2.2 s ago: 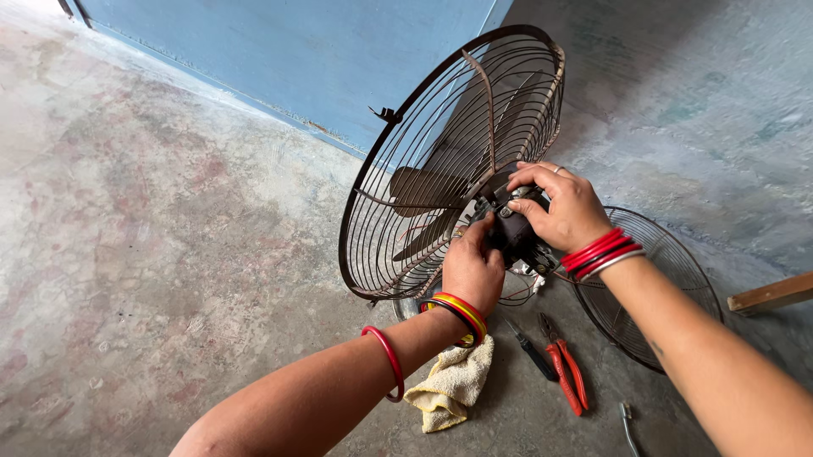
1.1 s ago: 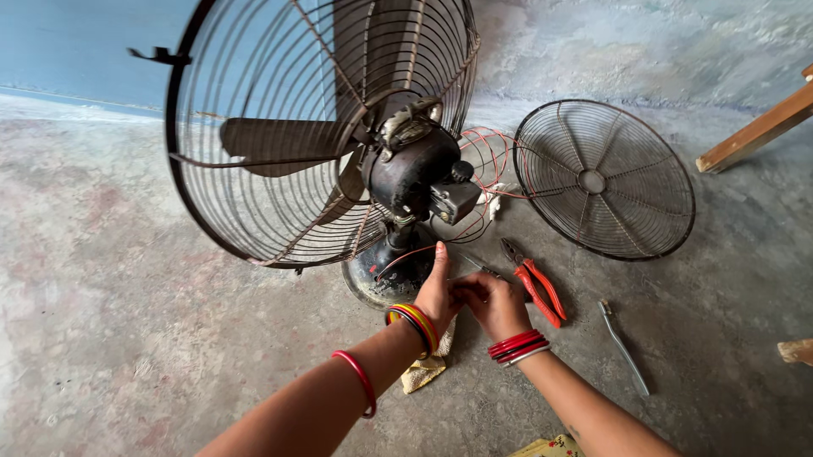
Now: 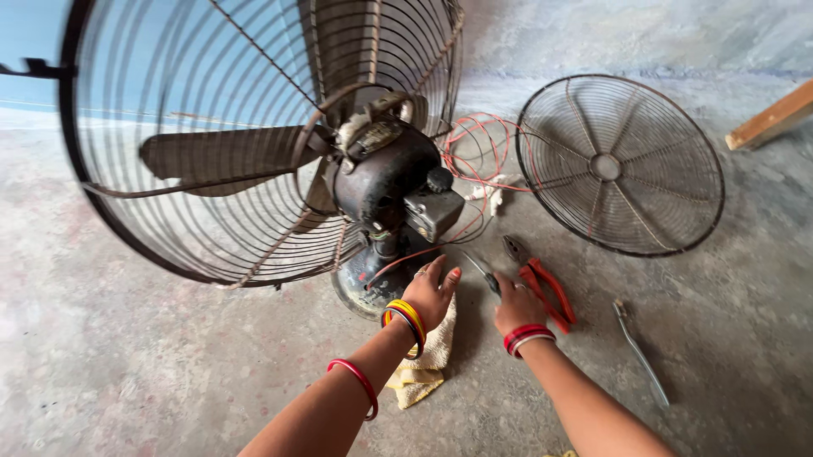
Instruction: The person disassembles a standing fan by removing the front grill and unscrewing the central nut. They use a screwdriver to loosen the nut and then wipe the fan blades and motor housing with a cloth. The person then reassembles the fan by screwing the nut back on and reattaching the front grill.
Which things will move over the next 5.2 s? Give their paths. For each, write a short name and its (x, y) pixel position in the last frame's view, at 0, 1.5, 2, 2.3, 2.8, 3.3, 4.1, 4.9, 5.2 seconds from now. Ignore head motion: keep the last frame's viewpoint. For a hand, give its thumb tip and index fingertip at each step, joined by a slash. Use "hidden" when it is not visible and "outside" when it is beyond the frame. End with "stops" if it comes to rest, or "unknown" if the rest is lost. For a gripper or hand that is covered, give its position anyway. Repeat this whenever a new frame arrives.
black metal table fan: (353, 165) (343, 167) (325, 162) (351, 157) (349, 151) (319, 172) (344, 170) (362, 154) (366, 155)
black-handled screwdriver: (490, 279) (218, 124) (462, 223) (453, 233) (473, 175) (486, 165) (326, 169) (353, 142) (372, 160)
left hand: (458, 271)/(441, 255) (304, 194)/(303, 168) (154, 148)/(63, 115) (185, 173)/(112, 142) (213, 237)/(157, 215) (237, 271)/(127, 235) (292, 167)/(308, 151) (332, 169)/(335, 157) (333, 151)/(336, 148)
right hand: (498, 307)/(499, 273) (251, 105)/outside (441, 190)/(473, 173) (418, 214)/(458, 191) (438, 178)/(450, 146) (462, 154)/(492, 105) (303, 146)/(257, 62) (332, 101)/(312, 47) (352, 123)/(330, 70)

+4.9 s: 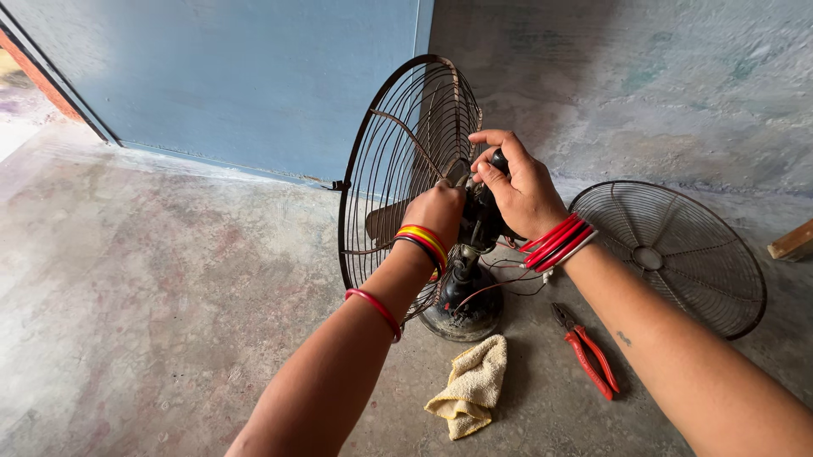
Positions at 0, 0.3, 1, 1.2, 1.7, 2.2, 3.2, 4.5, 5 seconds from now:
black-handled screwdriver: (489, 185) (499, 195) (503, 190) (494, 186) (497, 187) (498, 187) (499, 185) (477, 171) (427, 183)
left hand: (449, 210)/(451, 203) (449, 200)/(450, 199) (448, 194)/(452, 192) (446, 196)/(452, 194) (449, 196)/(451, 194) (446, 197)/(453, 192) (448, 194)/(450, 197) (461, 196)/(455, 171) (447, 191)/(438, 171)
right hand: (480, 164)/(474, 138) (489, 176)/(482, 149) (493, 168)/(490, 141) (487, 163)/(482, 135) (491, 165)/(486, 136) (490, 165)/(486, 135) (489, 167)/(486, 134) (463, 167)/(455, 124) (459, 159)/(449, 132)

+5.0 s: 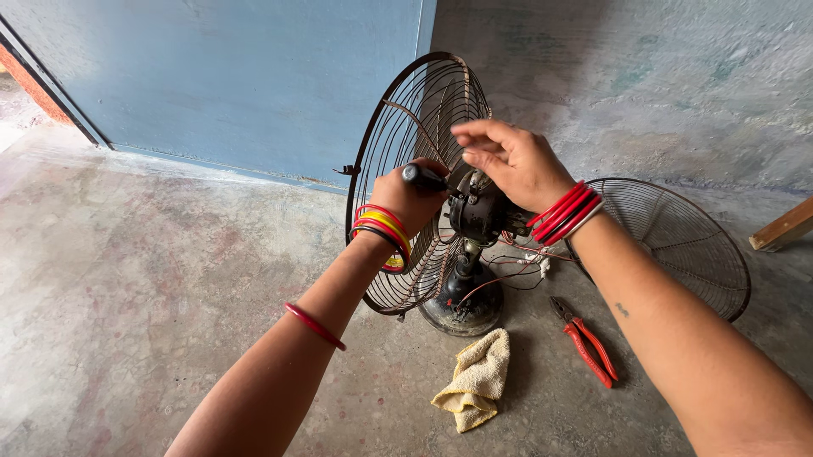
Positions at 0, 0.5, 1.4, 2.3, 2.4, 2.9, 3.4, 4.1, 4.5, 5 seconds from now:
black-handled screwdriver: (432, 182) (418, 174) (420, 170) (419, 165) (419, 165) (419, 163) (423, 157) (425, 163) (419, 171) (420, 167)
left hand: (451, 189)/(442, 170) (445, 166)/(431, 172) (455, 169)/(424, 190) (450, 164)/(424, 178) (450, 163)/(422, 178) (449, 166)/(421, 173) (443, 168)/(426, 158) (449, 171)/(435, 152) (446, 181)/(434, 159) (442, 176)/(432, 162)
right hand: (464, 157)/(454, 132) (481, 196)/(475, 174) (479, 194)/(472, 176) (485, 190)/(480, 172) (485, 191)/(480, 173) (484, 188)/(478, 170) (432, 165)/(419, 119) (422, 169)/(413, 146) (423, 171)/(407, 148) (427, 175)/(407, 141)

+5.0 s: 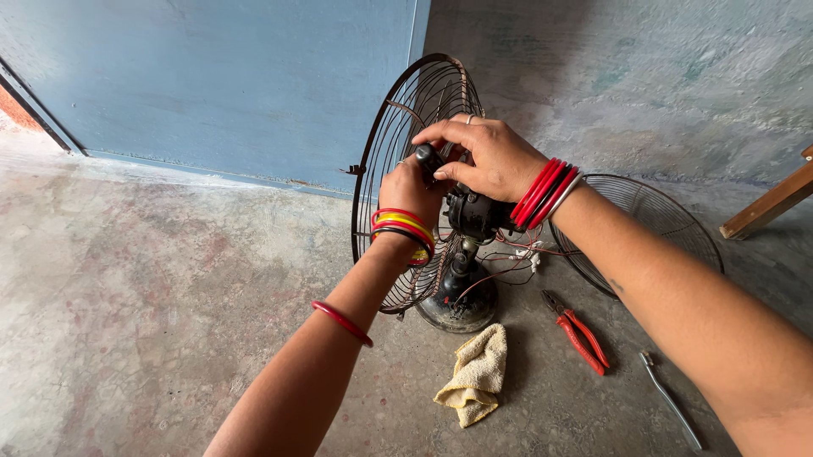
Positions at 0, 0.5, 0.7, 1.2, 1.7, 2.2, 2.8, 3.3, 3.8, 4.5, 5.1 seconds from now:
left hand: (450, 175)/(439, 161) (453, 171)/(433, 158) (452, 170)/(432, 151) (456, 168)/(439, 163) (456, 168)/(440, 161) (457, 167)/(440, 163) stops
right hand: (441, 173)/(422, 140) (436, 169)/(438, 139) (433, 173)/(423, 139) (436, 155)/(413, 128) stops

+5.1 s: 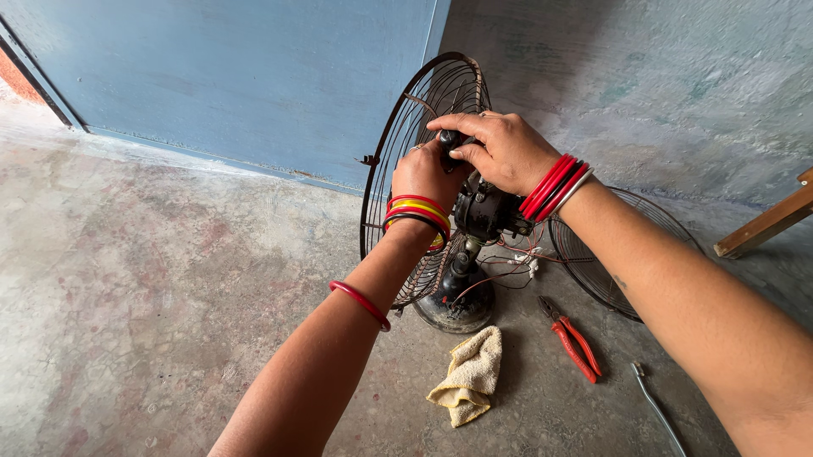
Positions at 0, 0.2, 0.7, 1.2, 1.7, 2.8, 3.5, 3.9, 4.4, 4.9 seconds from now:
left hand: (471, 160)/(453, 155) (471, 159)/(453, 155) (471, 161)/(454, 155) (476, 177)/(458, 163) (473, 178)/(465, 173) stops
right hand: (455, 150)/(433, 121) (456, 152)/(434, 120) (454, 152)/(433, 122) (457, 150)/(451, 127) (456, 149)/(439, 121) (452, 151)/(446, 125) (446, 154)/(453, 126) (448, 153)/(456, 126) (442, 154)/(448, 125) (446, 155)/(433, 128)

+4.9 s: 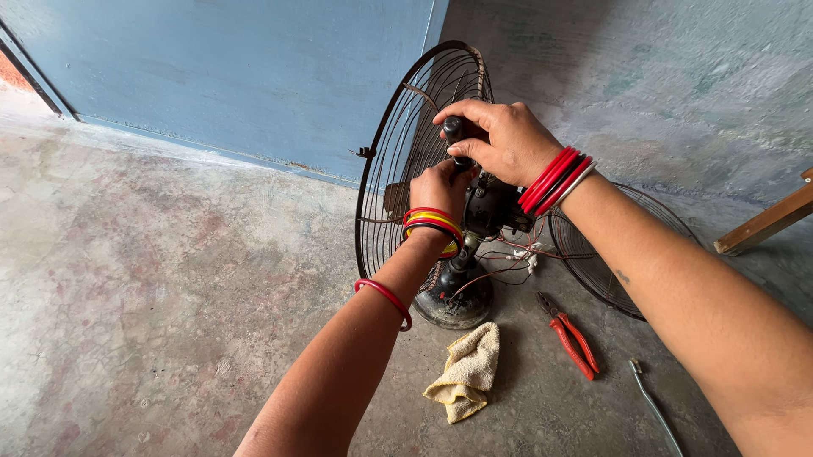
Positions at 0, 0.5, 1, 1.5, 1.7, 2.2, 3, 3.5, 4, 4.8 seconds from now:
left hand: (472, 170)/(466, 167) (473, 169)/(465, 166) (472, 168)/(466, 166) (474, 170)/(464, 170) (475, 173)/(457, 151) (469, 155)/(459, 138) (469, 155)/(453, 128) (474, 153)/(458, 139) (471, 152)/(454, 135) (470, 159)/(456, 146)
right hand: (451, 147)/(438, 119) (450, 145)/(435, 118) (449, 145)/(435, 119) (451, 150)/(444, 127) (447, 151)/(451, 123) (458, 147)/(458, 115) (463, 140)/(459, 115) (461, 149)/(458, 118) (471, 143)/(453, 112) (468, 149)/(449, 123)

